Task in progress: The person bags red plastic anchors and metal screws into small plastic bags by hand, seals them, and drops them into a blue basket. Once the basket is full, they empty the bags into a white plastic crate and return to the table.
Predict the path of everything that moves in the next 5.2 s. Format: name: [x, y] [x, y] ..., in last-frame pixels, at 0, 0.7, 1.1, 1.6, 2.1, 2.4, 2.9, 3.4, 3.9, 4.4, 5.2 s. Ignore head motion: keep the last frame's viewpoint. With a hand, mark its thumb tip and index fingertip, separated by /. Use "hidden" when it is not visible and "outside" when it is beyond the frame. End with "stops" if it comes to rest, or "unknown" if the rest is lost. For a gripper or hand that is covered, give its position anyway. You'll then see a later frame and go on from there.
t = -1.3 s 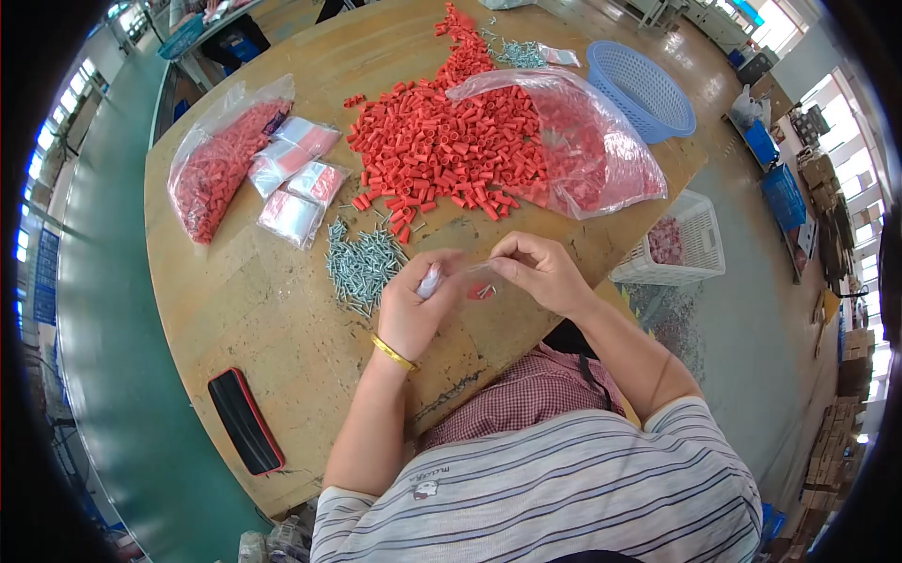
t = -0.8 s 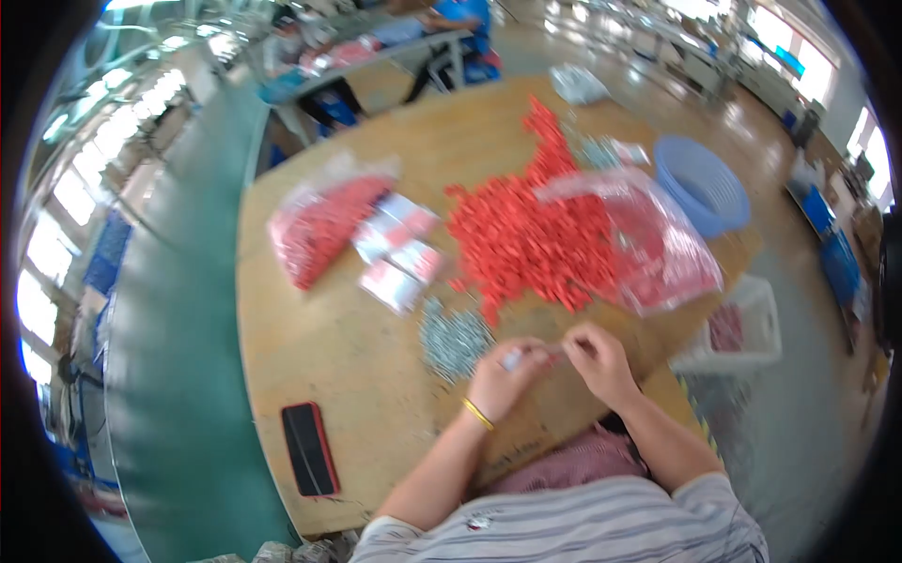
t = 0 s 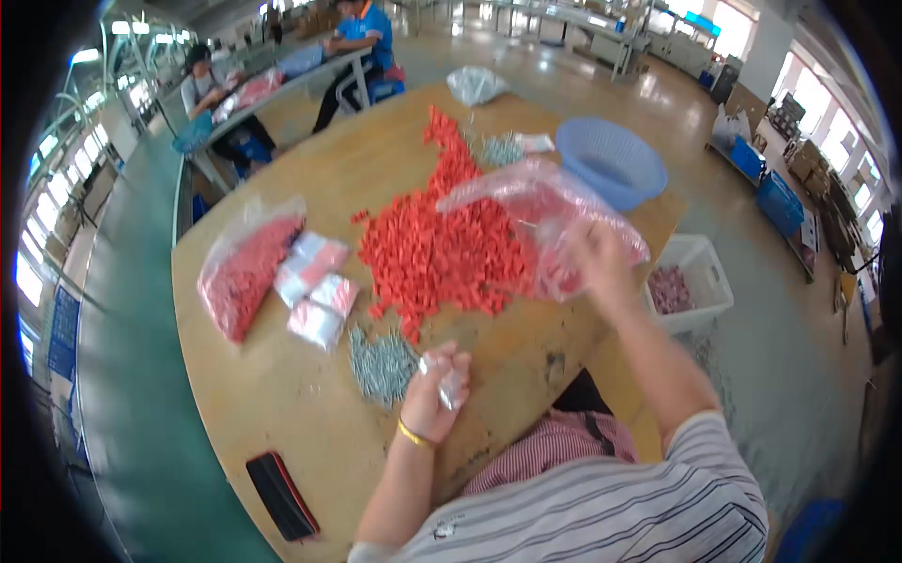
small clear bag of anchors and screws: [558, 242] [591, 168] stops
bundle of empty small plastic bags: [443, 383] [445, 376] [439, 372] [440, 375] [439, 381] [441, 380] [439, 382] [445, 380] [448, 379] [468, 387] [454, 379]
left hand: [445, 361]/[453, 348] [463, 366]/[466, 357] [466, 366]/[464, 364] [466, 367]/[468, 362] [463, 368]/[464, 369] [469, 368]/[474, 363] [468, 366]/[466, 361] [471, 374]/[468, 371] [471, 372]/[466, 371] [471, 382]/[473, 367] [459, 379]/[454, 372]
right hand: [575, 232]/[573, 236] [480, 358]/[484, 358] [483, 360]/[483, 361] [488, 356]/[488, 357] [481, 367]/[477, 363] [484, 367]/[479, 364] [480, 369]/[473, 366] [494, 356]/[494, 348] [483, 368]/[487, 364] [489, 367]/[494, 366] [480, 310]/[474, 299]

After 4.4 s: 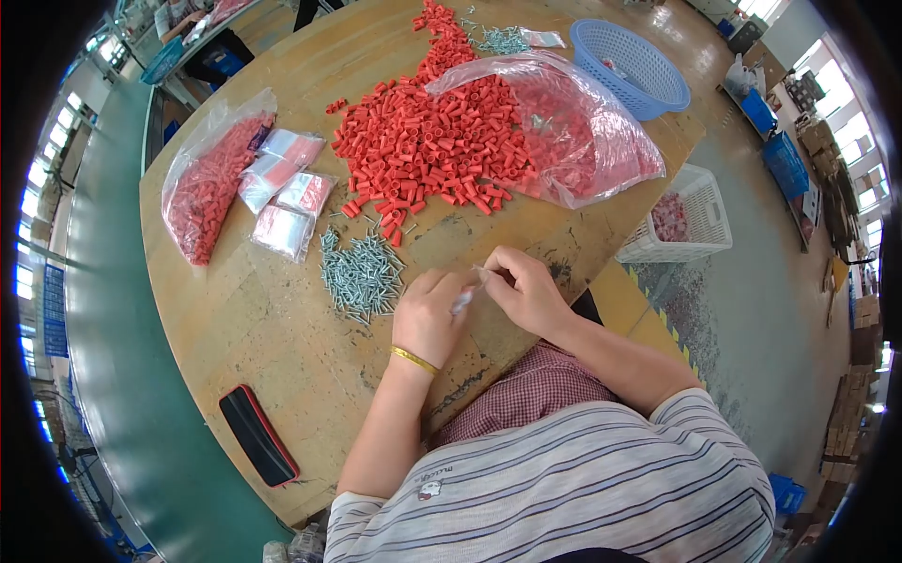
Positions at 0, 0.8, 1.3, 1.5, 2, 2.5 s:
bundle of empty small plastic bags: [461, 301] [444, 291] [448, 292] [447, 292] [443, 288] [485, 316]
small clear zip bag: [478, 279] [467, 268] [465, 269] [465, 270] [458, 270] [499, 299]
red plastic anchor: hidden [468, 198] [458, 270] [460, 272] hidden hidden
red plastic anchor: hidden hidden hidden [456, 205] [450, 258] [497, 295]
left hand: [464, 296]/[467, 277] [449, 290]/[443, 282] [448, 294]/[448, 277] [449, 292]/[449, 278] [445, 288]/[441, 272] [484, 319]/[484, 304]
right hand: [487, 277]/[493, 276] [476, 207]/[470, 194] [476, 228]/[473, 216] [465, 217]/[462, 205] [465, 254]/[455, 247] [401, 269]/[409, 250]

